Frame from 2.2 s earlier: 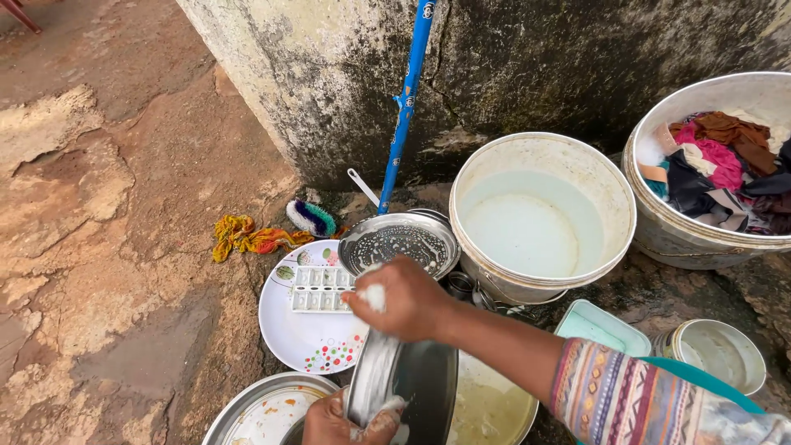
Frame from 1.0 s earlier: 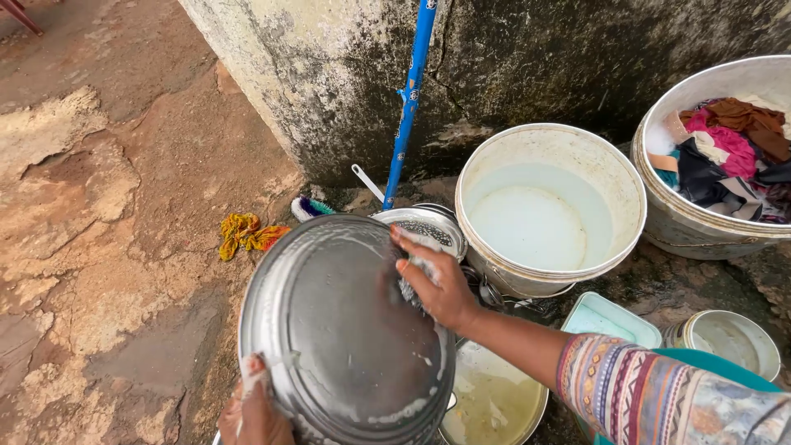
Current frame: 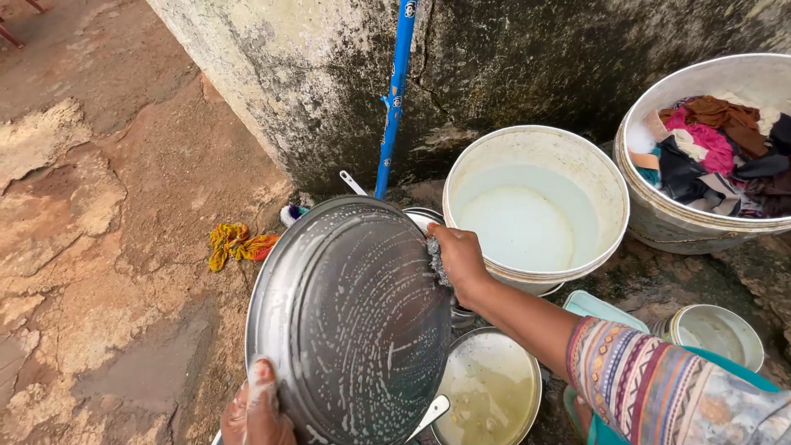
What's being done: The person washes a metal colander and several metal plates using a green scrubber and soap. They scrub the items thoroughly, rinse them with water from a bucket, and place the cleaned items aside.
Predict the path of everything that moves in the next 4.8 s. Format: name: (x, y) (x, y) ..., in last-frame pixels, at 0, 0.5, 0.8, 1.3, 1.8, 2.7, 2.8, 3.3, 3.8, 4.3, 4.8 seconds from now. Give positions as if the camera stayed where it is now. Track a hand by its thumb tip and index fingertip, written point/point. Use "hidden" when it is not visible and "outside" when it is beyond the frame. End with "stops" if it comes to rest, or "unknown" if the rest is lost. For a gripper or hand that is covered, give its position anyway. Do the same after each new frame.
round steel plate with sloped rim: (350, 321) (426, 378) (431, 378) (410, 375) (402, 367) (327, 316) (338, 337) (410, 339) (438, 364) (447, 365) (441, 370)
soapy green and steel-wool scrubber: (438, 257) (378, 311) (380, 323) (363, 323) (385, 265) (450, 244) (456, 238) (357, 335) (379, 273) (361, 309) (412, 260)
left hand: (256, 374)/(269, 377) (365, 379)/(375, 373) (356, 377)/(369, 367) (354, 390)/(358, 379) (340, 370)/(345, 359) (217, 393)/(242, 362) (220, 410)/(245, 386) (334, 361)/(326, 342) (363, 378)/(352, 353) (372, 386)/(353, 351) (374, 382)/(349, 356)
right hand: (434, 222)/(425, 230) (373, 318)/(375, 314) (374, 316)/(382, 317) (355, 315)/(360, 315) (357, 279)/(358, 278) (453, 204)/(445, 220) (462, 198)/(454, 218) (354, 367)/(340, 325) (367, 295)/(368, 281) (361, 303)/(364, 299) (391, 259)/(395, 267)

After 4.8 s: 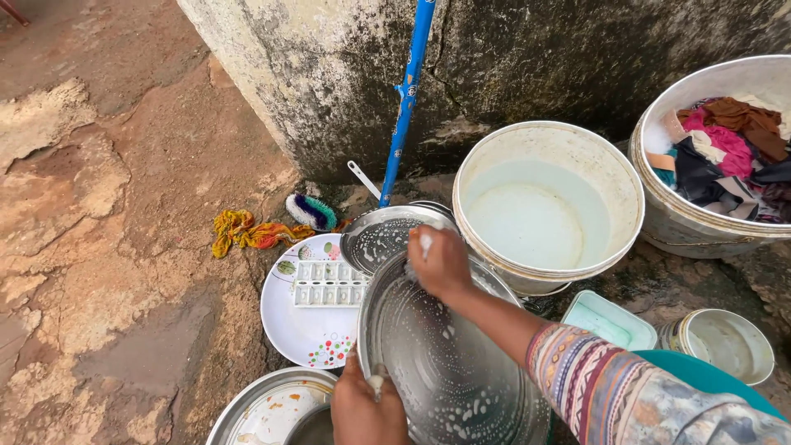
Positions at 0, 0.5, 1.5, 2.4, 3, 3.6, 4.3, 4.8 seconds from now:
round steel plate with sloped rim: (452, 358) (447, 359) (362, 311) (353, 282) (393, 236) stops
flat steel plate with straight rim: (524, 383) (524, 383) (524, 383) (524, 383) (524, 383) (524, 383) (470, 411) (445, 424)
soapy green and steel-wool scrubber: (421, 247) (415, 239) (406, 265) (370, 314) (415, 264) (434, 353) (478, 373) (509, 387)
left hand: (380, 368)/(355, 342) (376, 378)/(358, 346) (291, 334)/(292, 330) (332, 319)/(317, 312) (331, 301)/(293, 298) (322, 301)/(285, 300) (300, 336)/(258, 320) (250, 369)/(207, 357)
right hand: (400, 245)/(404, 254) (399, 260)/(400, 257) (376, 282)/(387, 236) (369, 358)/(366, 344) (412, 292)/(412, 282) (439, 383)/(448, 375) unknown

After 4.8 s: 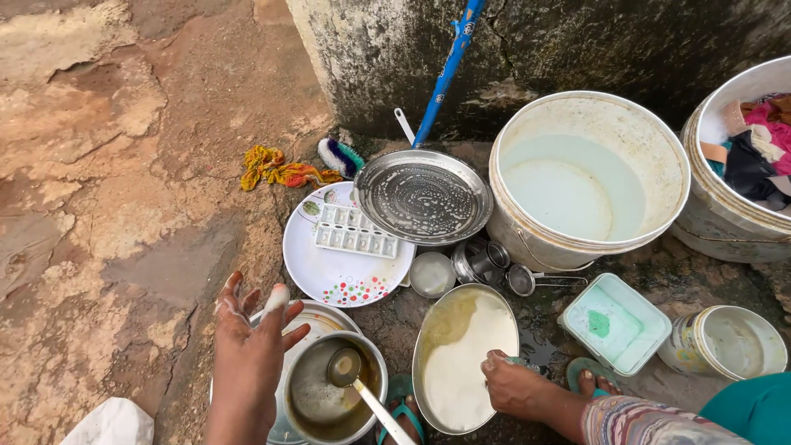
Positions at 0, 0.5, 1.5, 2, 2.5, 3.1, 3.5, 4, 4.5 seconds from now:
flat steel plate with straight rim: (465, 358) (363, 411) (430, 349) (491, 339) (475, 303) (450, 330) (480, 351) (445, 319) (506, 326)
soapy green and steel-wool scrubber: (510, 363) (389, 337) (457, 320) (394, 358) (371, 337) (408, 378) (393, 263) (455, 311) (377, 313)
left hand: (279, 289)/(237, 276) (205, 359)/(162, 351) (310, 329)/(299, 289) (336, 310)/(324, 271) (339, 298)/(316, 269) (318, 303)/(299, 262) (332, 300)/(320, 263) (318, 289)/(296, 255) (353, 292)/(342, 254)
right hand: (506, 393)/(511, 381) (389, 385)/(397, 372) (437, 329)/(449, 272) (384, 404)/(358, 376) (373, 377)/(352, 343) (423, 392)/(407, 374) (401, 304)/(373, 263) (419, 355)/(440, 286) (387, 395)/(359, 344)

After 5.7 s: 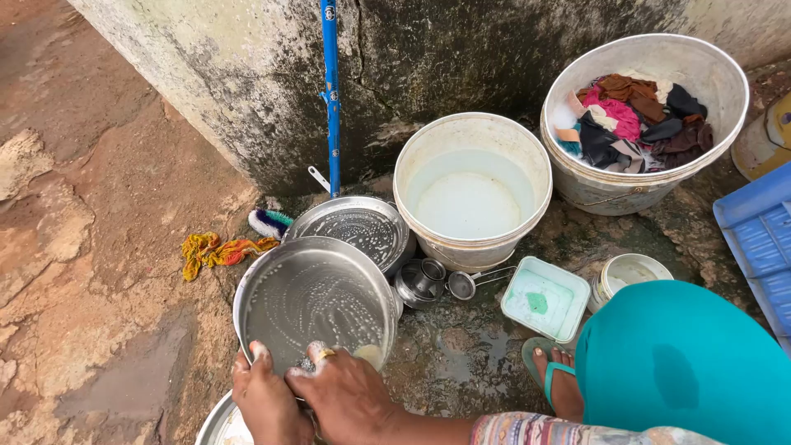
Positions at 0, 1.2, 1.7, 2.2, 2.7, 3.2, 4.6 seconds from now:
flat steel plate with straight rim: (316, 311) hidden hidden (329, 340) (339, 333) (320, 335) (344, 328)
soapy green and steel-wool scrubber: (311, 361) (547, 298) (542, 314) (492, 318) (369, 275) (355, 276) (293, 378)
right hand: (314, 413)/(302, 390) (537, 307)/(548, 296) (543, 328)/(536, 313) (501, 300)/(488, 297) (372, 298)/(365, 274) (366, 307)/(342, 297) (299, 414)/(271, 390)

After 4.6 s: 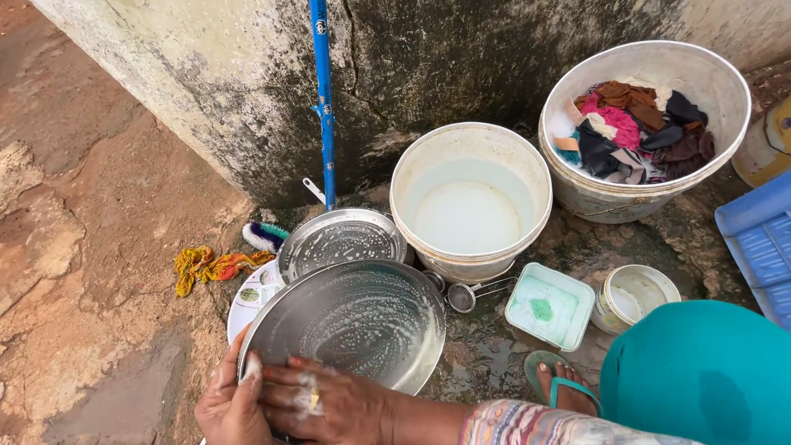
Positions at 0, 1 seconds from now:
flat steel plate with straight rim: (346, 339) (352, 359)
soapy green and steel-wool scrubber: (294, 393) (407, 348)
left hand: (257, 366)/(243, 333) (307, 361)/(285, 323)
right hand: (302, 430)/(272, 406) (413, 391)/(386, 375)

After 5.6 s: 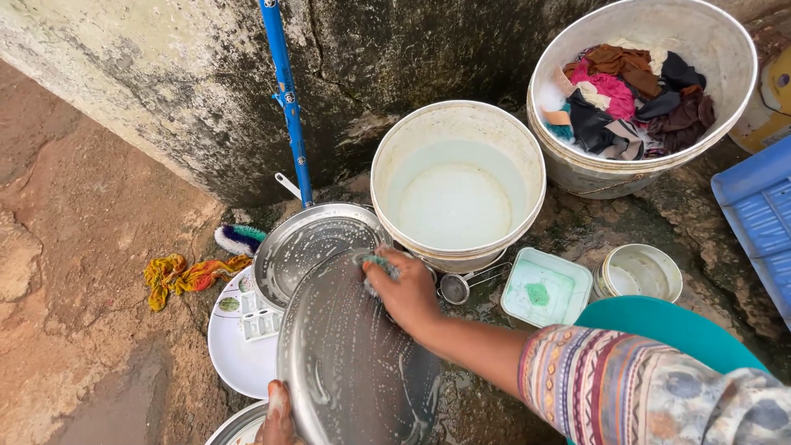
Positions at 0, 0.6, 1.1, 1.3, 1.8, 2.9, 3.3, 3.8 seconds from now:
flat steel plate with straight rim: hidden (338, 343) (398, 343) (265, 365) (290, 366) (342, 349) (267, 355) (149, 411)
soapy green and steel-wool scrubber: (377, 272) (409, 272) (302, 402) (380, 243) (357, 281) (340, 286) (342, 370) (310, 347)
right hand: (362, 274)/(369, 259) (403, 247)/(394, 261) (303, 411)/(328, 389) (367, 241)/(352, 254) (346, 283)/(348, 286) (323, 334)/(321, 288) (341, 403)/(315, 396) outside/(304, 420)

